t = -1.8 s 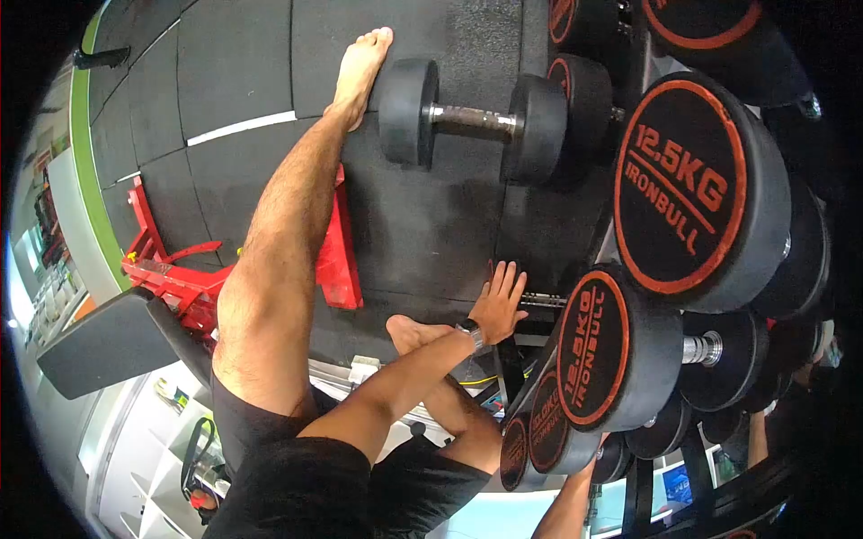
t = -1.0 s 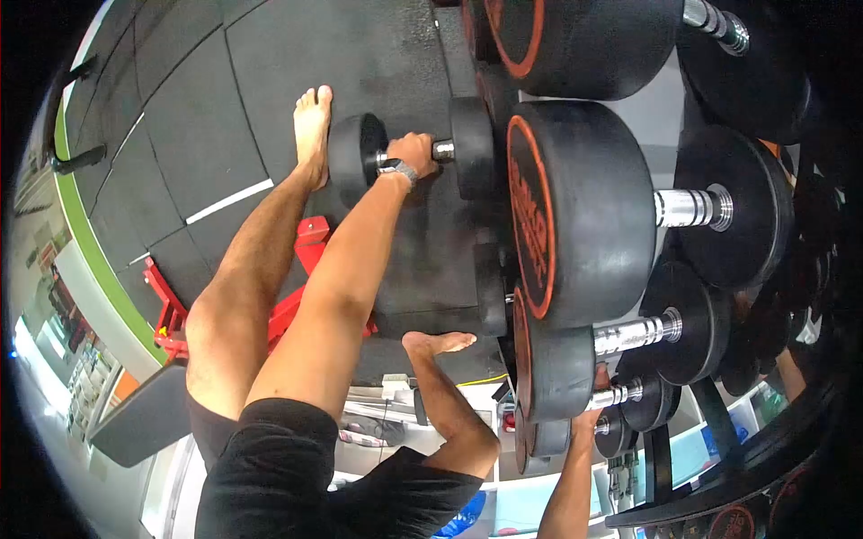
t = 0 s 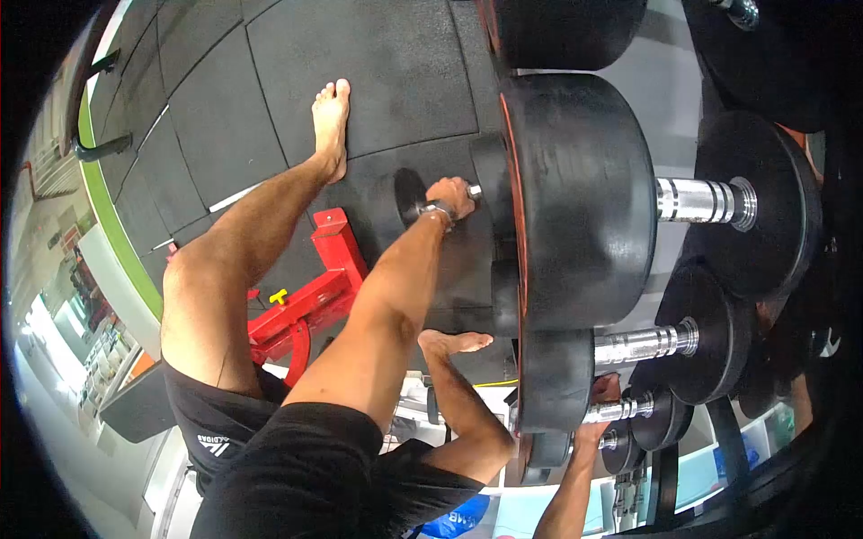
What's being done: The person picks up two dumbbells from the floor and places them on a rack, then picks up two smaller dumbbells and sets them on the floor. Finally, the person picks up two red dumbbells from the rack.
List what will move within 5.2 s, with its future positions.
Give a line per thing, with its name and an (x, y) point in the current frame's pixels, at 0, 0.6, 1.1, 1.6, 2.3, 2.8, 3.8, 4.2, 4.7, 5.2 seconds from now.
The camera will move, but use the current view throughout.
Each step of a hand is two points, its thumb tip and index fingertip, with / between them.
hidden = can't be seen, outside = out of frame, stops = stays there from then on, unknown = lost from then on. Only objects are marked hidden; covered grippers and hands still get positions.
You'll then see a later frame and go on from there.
large black dumbbell with worn handle: (456, 195) (480, 238) (476, 255) (487, 247) (502, 236) stops
left hand: (464, 177)/(454, 169) (459, 168)/(445, 161) (354, 88)/(349, 88) (357, 96)/(347, 96) (427, 276)/(439, 245) (300, 379)/(307, 350) unknown
right hand: (585, 383)/(595, 389) (618, 376)/(598, 391) (577, 386)/(594, 391) (610, 382)/(597, 395) (589, 387)/(592, 387) (559, 478)/(567, 461) (306, 523)/(317, 505) (234, 474)/(243, 458) (305, 363)/(311, 335) (455, 276)/(457, 280)

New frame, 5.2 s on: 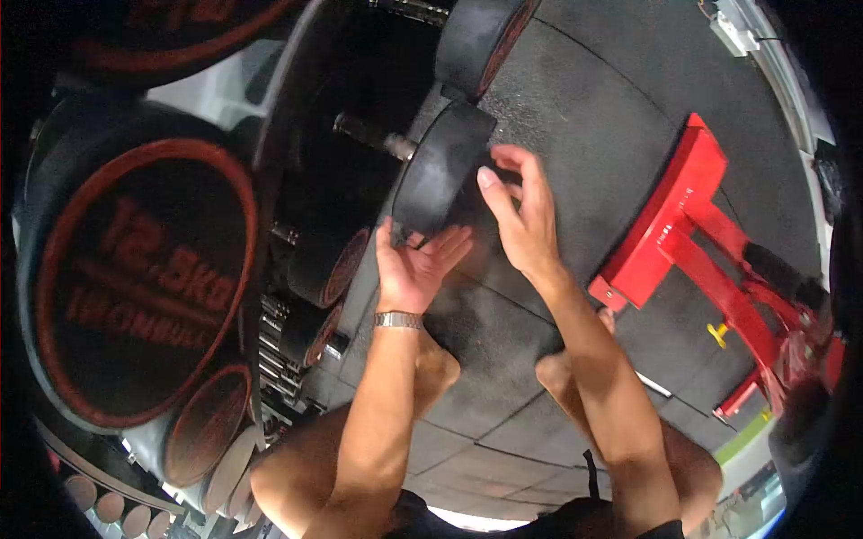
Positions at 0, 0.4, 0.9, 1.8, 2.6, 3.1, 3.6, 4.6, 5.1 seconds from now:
large black dumbbell with worn handle: (387, 141) (387, 138) (386, 135) (366, 149) (375, 137) (367, 161) (380, 176) (376, 178) (382, 148)
left hand: (389, 216)/(434, 220) (403, 198)/(429, 180) (397, 196)/(421, 184) (390, 184)/(412, 170) (367, 101)/(369, 116) (353, 128)/(356, 138) (346, 130)/(352, 138) (343, 137)/(338, 159) (348, 117)/(346, 132)
right hand: (480, 177)/(497, 151) (450, 141)/(454, 104) (461, 145)/(445, 117) (418, 190)/(403, 172) (450, 142)/(428, 111) (416, 200)/(393, 176) (413, 157)/(459, 174) (416, 158)/(460, 161) (423, 98)/(435, 102)

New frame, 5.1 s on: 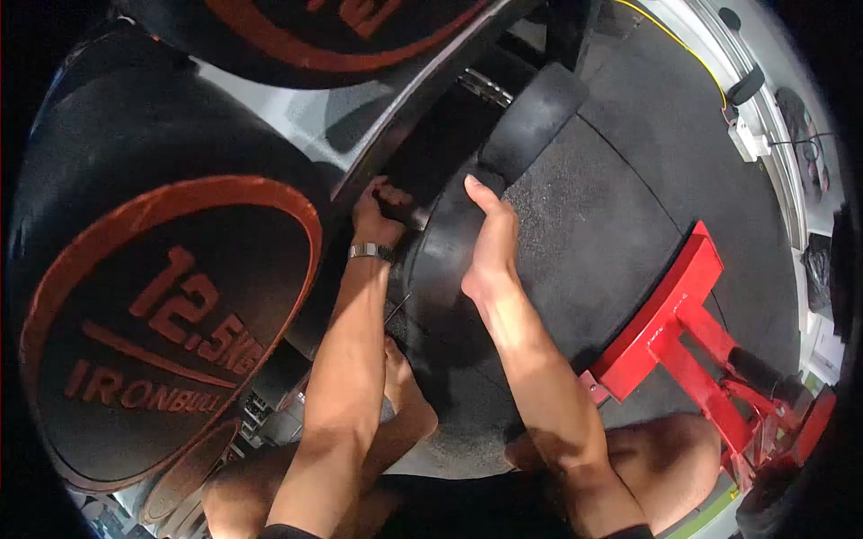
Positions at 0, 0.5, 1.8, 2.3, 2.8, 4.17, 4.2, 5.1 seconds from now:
large black dumbbell with worn handle: (411, 218) (413, 217) (408, 198) (404, 201) (407, 180) (382, 169) (385, 165) (392, 180)
left hand: (381, 175)/(377, 190) (383, 174)/(382, 185) (306, 154)/(304, 123) (343, 172)/(300, 149) (364, 158)/(318, 133) (345, 141)/(295, 128) (348, 133)/(298, 121) (335, 123)/(289, 98)
right hand: (471, 182)/(473, 184) (475, 187)/(498, 187) (452, 219)/(450, 209) (431, 265)/(427, 245) (450, 246)/(436, 215) (415, 218)/(401, 189) (417, 215)/(403, 185) (454, 194)/(449, 177)

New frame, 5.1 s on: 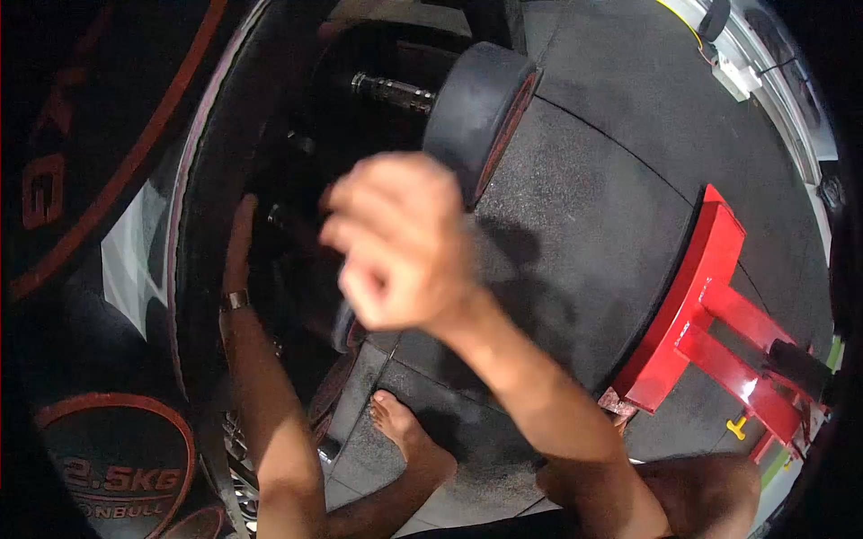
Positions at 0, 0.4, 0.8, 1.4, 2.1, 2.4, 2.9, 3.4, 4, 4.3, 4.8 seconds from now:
large black dumbbell with worn handle: (317, 240) (329, 268) (329, 268) (329, 268) (329, 268) (329, 268) (329, 268) (329, 268) (329, 268) (329, 268) hidden
large black dumbbell with chrome handle: (398, 94) (401, 92) (389, 98) (381, 101) (374, 102) (364, 112) (370, 90) (378, 80) (425, 38) stops
left hand: (255, 189)/(216, 172) (378, 79)/(303, 48) (351, 91)/(299, 47) (342, 104)/(277, 74) (342, 100)/(291, 70) (325, 117)/(273, 89) (389, 294)/(323, 226) (422, 235)/(363, 188) (547, 434)/(528, 396) outside unknown
right hand: (362, 251)/(344, 234) (472, 77)/(459, 59) (452, 117)/(425, 109) (452, 101)/(430, 104) (433, 130)/(408, 133) (419, 144)/(406, 149) (450, 78)/(426, 83) (459, 77)/(440, 56) (576, 461)/(585, 467) outside unknown

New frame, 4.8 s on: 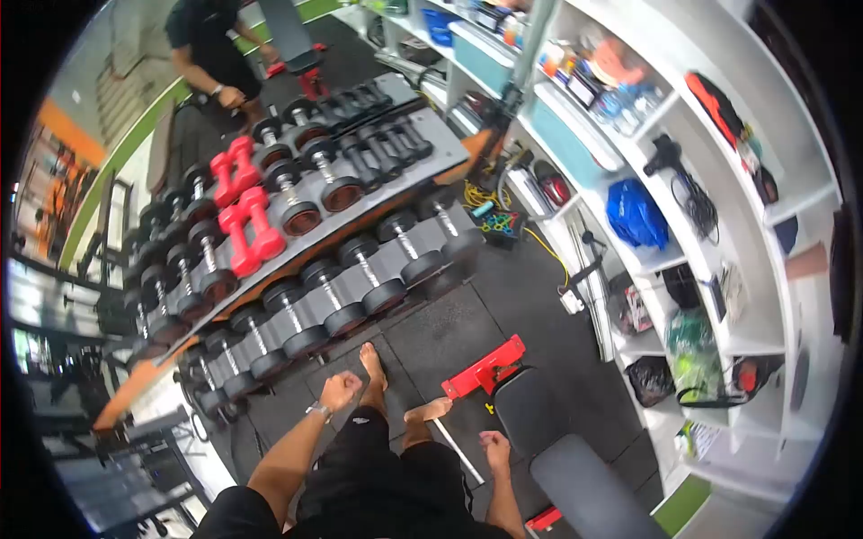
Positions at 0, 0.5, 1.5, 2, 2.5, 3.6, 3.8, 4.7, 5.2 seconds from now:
small black dumbbell: (401, 143) (401, 143) (401, 143) (401, 143) (401, 143) (393, 139) (393, 144) (422, 163) (450, 176)
small black dumbbell: (415, 136) (415, 136) (415, 136) (415, 136) (415, 136) (411, 137) (409, 133) (438, 132) (480, 133)
left hand: (360, 388)/(357, 390) (350, 366)/(354, 369) (284, 305)/(297, 298) (351, 224)/(356, 220) (366, 210)/(374, 210) (419, 141)/(395, 130) (414, 143)/(390, 128) (426, 147)/(409, 157) (463, 145)/(449, 154)
right hand: (486, 435)/(481, 436) (424, 353)/(426, 362) (332, 295)/(349, 246) (411, 184)/(429, 150) (436, 153)/(451, 142) (410, 143)/(417, 135) (410, 143)/(417, 135) (442, 138)/(437, 140) (466, 134)/(476, 134)

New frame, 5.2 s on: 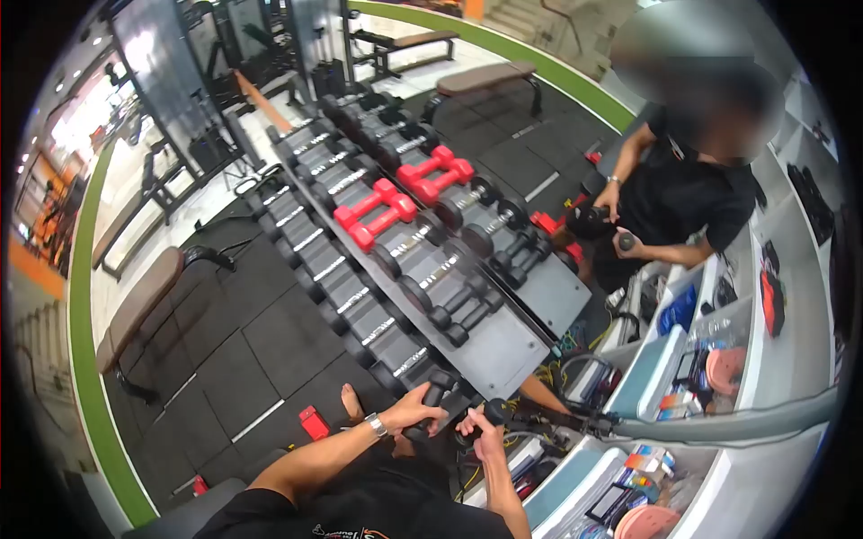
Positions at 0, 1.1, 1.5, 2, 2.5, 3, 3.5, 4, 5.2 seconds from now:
small black dumbbell: (431, 402) (180, 414) (161, 424) (139, 366) (133, 346) (110, 366) (103, 370) (94, 359) (157, 372)
small black dumbbell: (479, 424) (229, 414) (177, 386) (161, 278) (141, 261) (108, 299) (100, 310) (94, 302) (170, 339)
left hand: (448, 412)/(444, 398) (174, 410)/(169, 409) (152, 411)/(150, 414) (135, 349)/(130, 352) (125, 325)/(122, 330) (100, 350)/(98, 354) (93, 355)/(93, 360) (87, 344)/(86, 348) (151, 364)/(151, 365)
right hand: (471, 411)/(475, 421) (210, 413)/(223, 420) (162, 390)/(173, 393) (151, 292)/(156, 288) (134, 277)/(139, 271) (104, 312)/(107, 307) (98, 323)/(99, 317) (92, 312)/(93, 307) (166, 343)/(170, 341)

